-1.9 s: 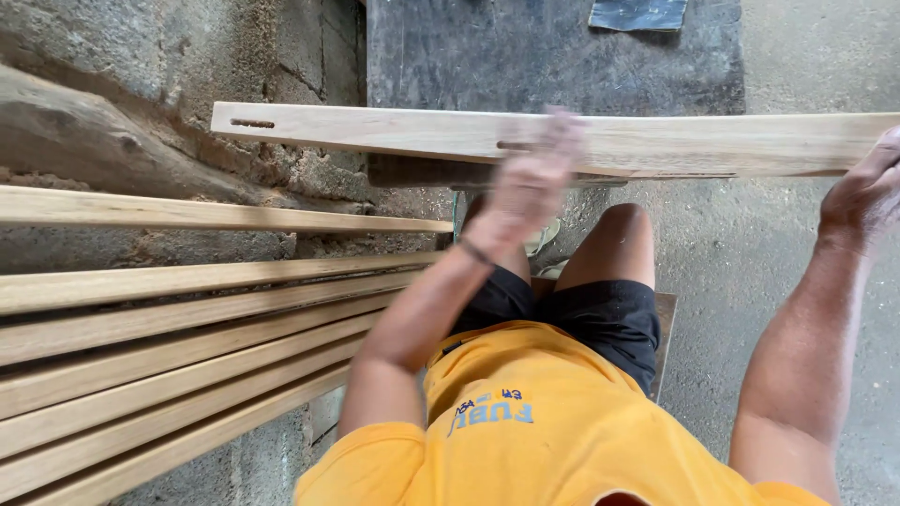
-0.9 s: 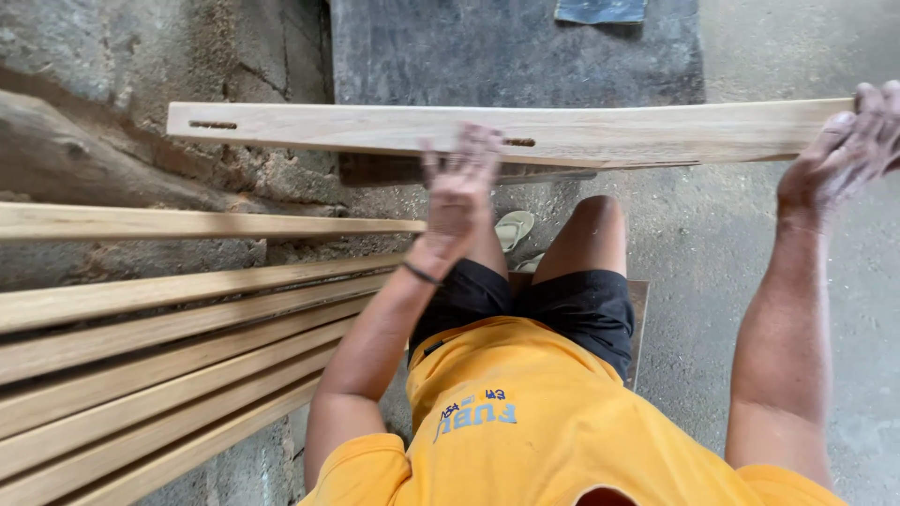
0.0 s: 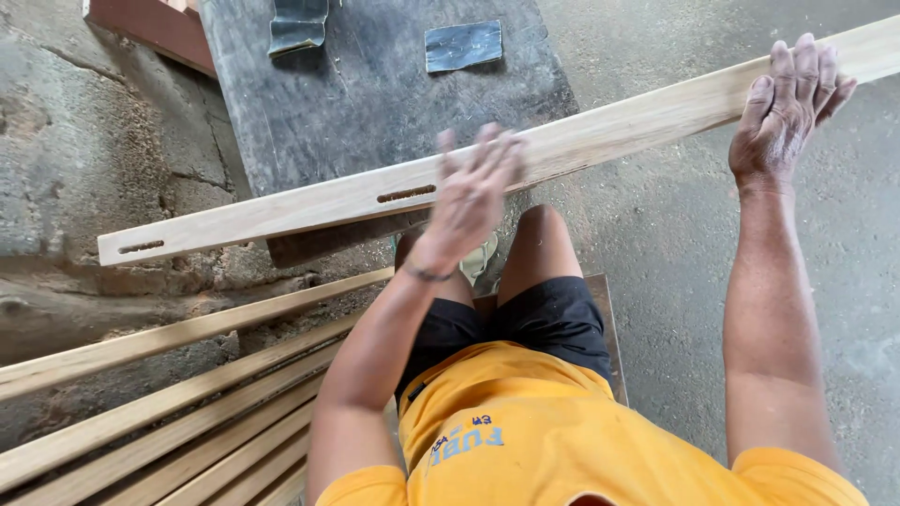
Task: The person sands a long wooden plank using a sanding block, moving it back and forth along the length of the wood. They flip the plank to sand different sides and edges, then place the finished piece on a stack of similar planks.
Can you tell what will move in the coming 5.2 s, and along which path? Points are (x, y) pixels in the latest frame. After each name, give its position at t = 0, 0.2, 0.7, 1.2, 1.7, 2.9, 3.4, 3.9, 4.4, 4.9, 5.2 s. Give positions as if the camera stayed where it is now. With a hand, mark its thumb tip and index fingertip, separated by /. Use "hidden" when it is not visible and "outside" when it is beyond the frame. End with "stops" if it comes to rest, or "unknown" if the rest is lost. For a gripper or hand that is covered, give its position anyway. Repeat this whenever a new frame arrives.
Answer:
long wooden plank with two slots: (532, 155) (536, 157) (544, 161) (536, 160) (534, 162) (534, 159) (504, 171) (463, 177) (467, 174) (468, 174) (458, 177)
small hand sanding pad: (495, 152) (427, 184) (493, 177) (530, 167) (618, 150) (651, 109) (484, 177) (419, 195) (588, 147) (657, 110) (535, 148)
left hand: (490, 176)/(519, 149) (430, 217)/(446, 176) (468, 201)/(515, 165) (513, 196)/(558, 166) (607, 172)/(643, 146) (626, 140)/(675, 104) (492, 205)/(503, 170) (423, 216)/(438, 187) (572, 169)/(622, 147) (642, 132)/(678, 110) (509, 179)/(552, 146)
right hand: (763, 82)/(774, 42) (768, 78)/(779, 38) (774, 89)/(790, 48) (767, 91)/(776, 57) (769, 89)/(775, 53) (803, 85)/(823, 47) unknown

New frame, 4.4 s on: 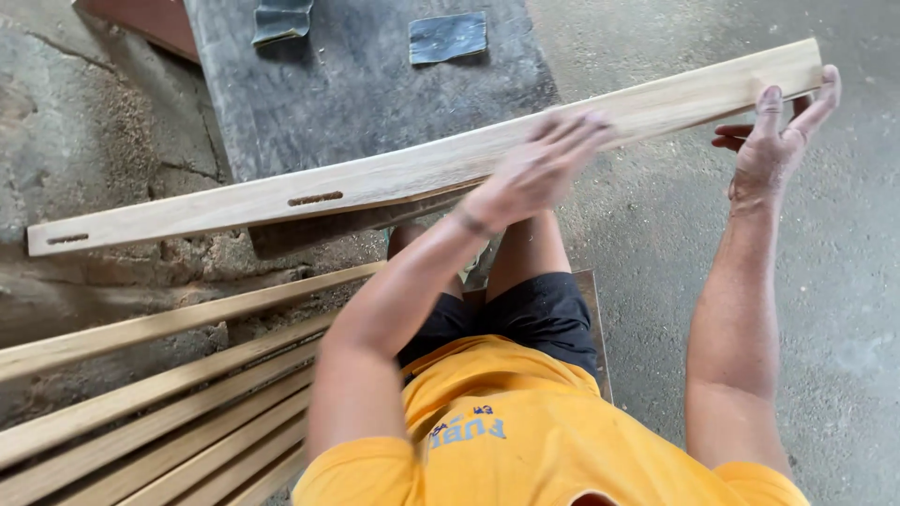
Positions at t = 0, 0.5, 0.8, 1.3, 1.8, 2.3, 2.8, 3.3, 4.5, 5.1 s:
small hand sanding pad: (579, 132) (652, 94) (524, 132) (674, 85) (802, 47) (802, 39) (804, 45) (662, 106) (587, 131) (606, 135)
left hand: (563, 155)/(614, 132) (635, 117)/(673, 95) (497, 164)/(542, 130) (652, 103)/(704, 87) (799, 78)/(829, 52) (794, 80)/(824, 45) (811, 86)/(818, 72) (638, 120)/(696, 113) (570, 149)/(614, 131) (585, 164)/(639, 141)
right hand: (778, 87)/(831, 68) (776, 87)/(834, 65) (815, 84)/(830, 64) (831, 85)/(834, 58) (838, 82)/(830, 56) (837, 92)/(826, 65) (836, 90)/(827, 66) (838, 99)/(832, 70) (856, 103)/(830, 70) (852, 106)/(829, 74)

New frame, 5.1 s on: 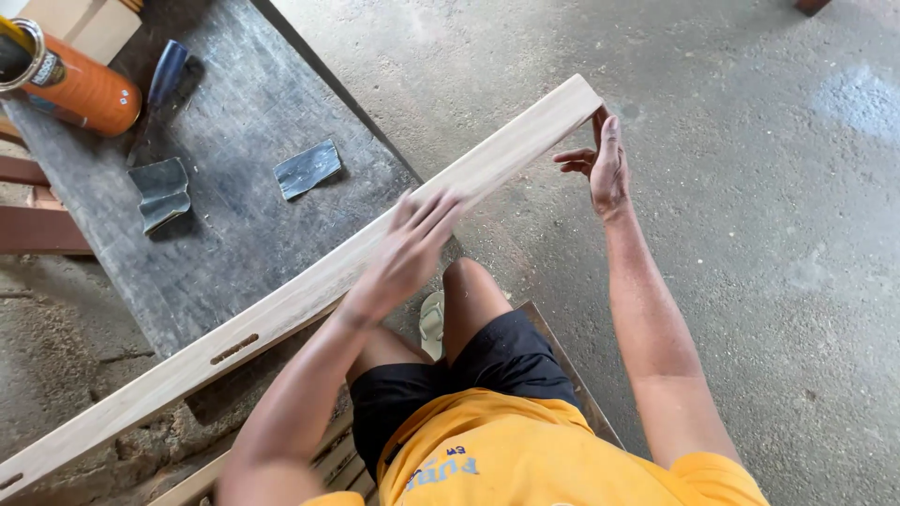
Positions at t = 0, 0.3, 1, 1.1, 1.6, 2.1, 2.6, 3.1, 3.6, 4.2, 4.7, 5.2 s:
small hand sanding pad: (437, 211) (377, 260) (303, 304) (359, 265) (289, 293) (316, 272) (435, 184) (477, 146) (242, 309) (180, 360) (209, 355) (255, 326)
left hand: (435, 238)/(463, 207) (394, 279)/(402, 249) (325, 320)/(324, 293) (374, 285)/(383, 258) (305, 315)/(303, 285) (328, 294)/(334, 261) (449, 207)/(456, 177) (473, 166)/(495, 137) (262, 318)/(260, 293) (226, 360)/(214, 335) (237, 369)/(217, 345) (281, 341)/(270, 316)
right hand: (613, 118)/(593, 98) (604, 120)/(592, 98) (588, 219)/(580, 211) (565, 230)/(556, 223) (525, 244)/(511, 244) (497, 255)/(488, 259) (559, 235)/(545, 236) (571, 264)/(558, 266) (500, 269)/(497, 273) (477, 278)/(484, 282) (475, 279)/(483, 281) (485, 275)/(491, 277)

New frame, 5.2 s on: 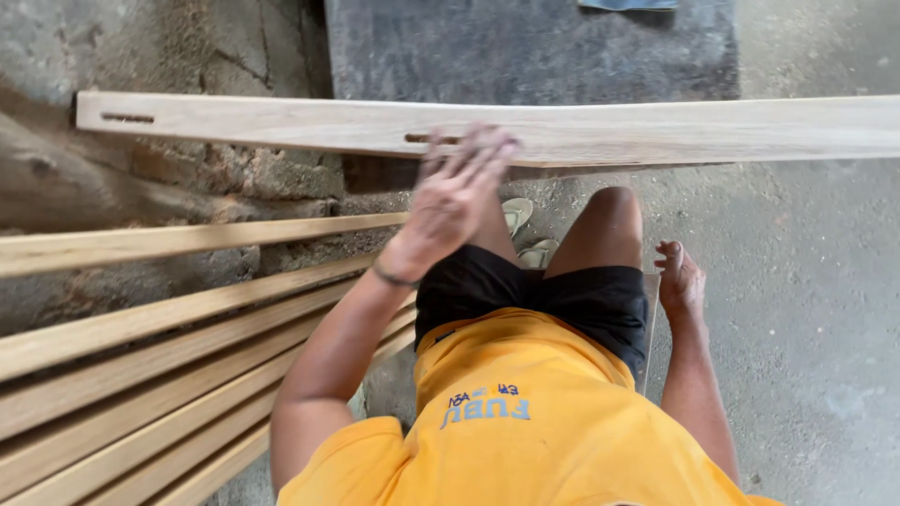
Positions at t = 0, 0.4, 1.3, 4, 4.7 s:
long wooden plank with two slots: (570, 135) (570, 135) (570, 135) (569, 142) (528, 135)
small hand sanding pad: (484, 148) (786, 134) (326, 121) (418, 141) (276, 118)
left hand: (494, 179)/(511, 149) (753, 168)/(815, 143) (391, 159)/(342, 102) (419, 173)/(434, 127) (288, 147)/(282, 101)
right hand: (675, 241)/(660, 242) (712, 256)/(694, 252) (678, 235)/(657, 236) (679, 146)/(718, 109) (528, 185)/(549, 135)

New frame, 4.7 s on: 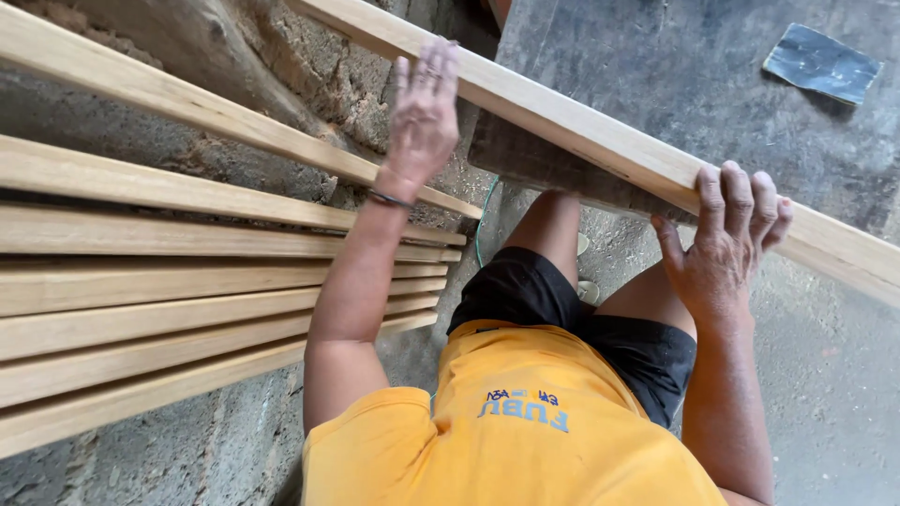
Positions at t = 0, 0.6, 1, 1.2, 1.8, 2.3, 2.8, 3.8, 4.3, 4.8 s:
small hand sanding pad: (437, 63) (362, 20) (363, 19) outside outside outside outside hidden hidden hidden
left hand: (435, 95)/(450, 50) (364, 55)/(368, 3) (373, 55)/(374, 1) (295, 3)/outside (307, 11)/outside (292, 5)/outside (312, 26)/outside (301, 8)/outside outside outside
right hand: (658, 213)/(705, 173) (659, 211)/(702, 171) (656, 210)/(700, 171) (656, 211)/(701, 169) (654, 210)/(695, 170) (655, 205)/(695, 168) (655, 215)/(696, 172) (664, 209)/(688, 173) stops

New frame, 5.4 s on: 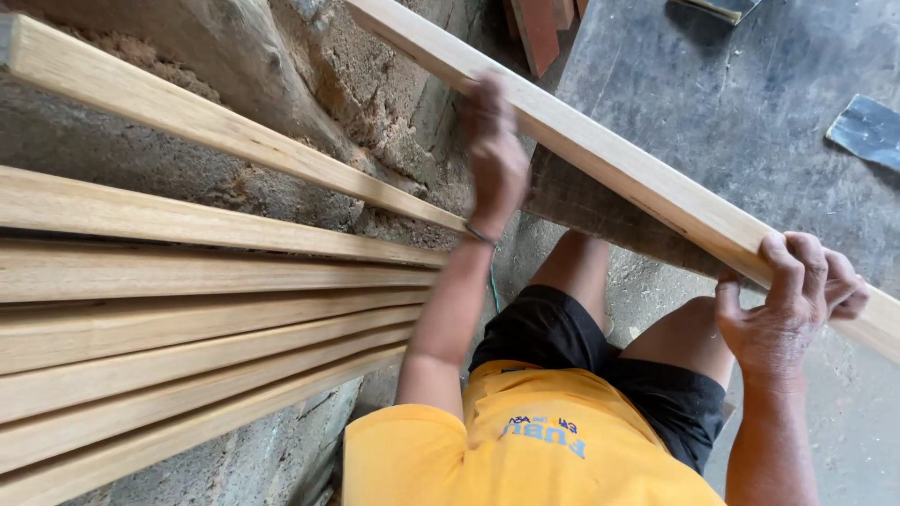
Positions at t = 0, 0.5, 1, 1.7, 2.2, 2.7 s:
small hand sanding pad: (487, 96) (544, 142) (613, 177) (509, 108) (528, 103) (435, 37)
left hand: (488, 132)/(489, 81) (542, 167)/(552, 124) (605, 220)/(624, 178) (501, 149)/(515, 101) (528, 141)/(559, 91) (435, 76)/(451, 18)
right hand: (734, 278)/(764, 247) (736, 285)/(764, 251) (739, 288)/(773, 253) (744, 291)/(774, 253) (750, 292)/(778, 254) (745, 284)/(771, 245)

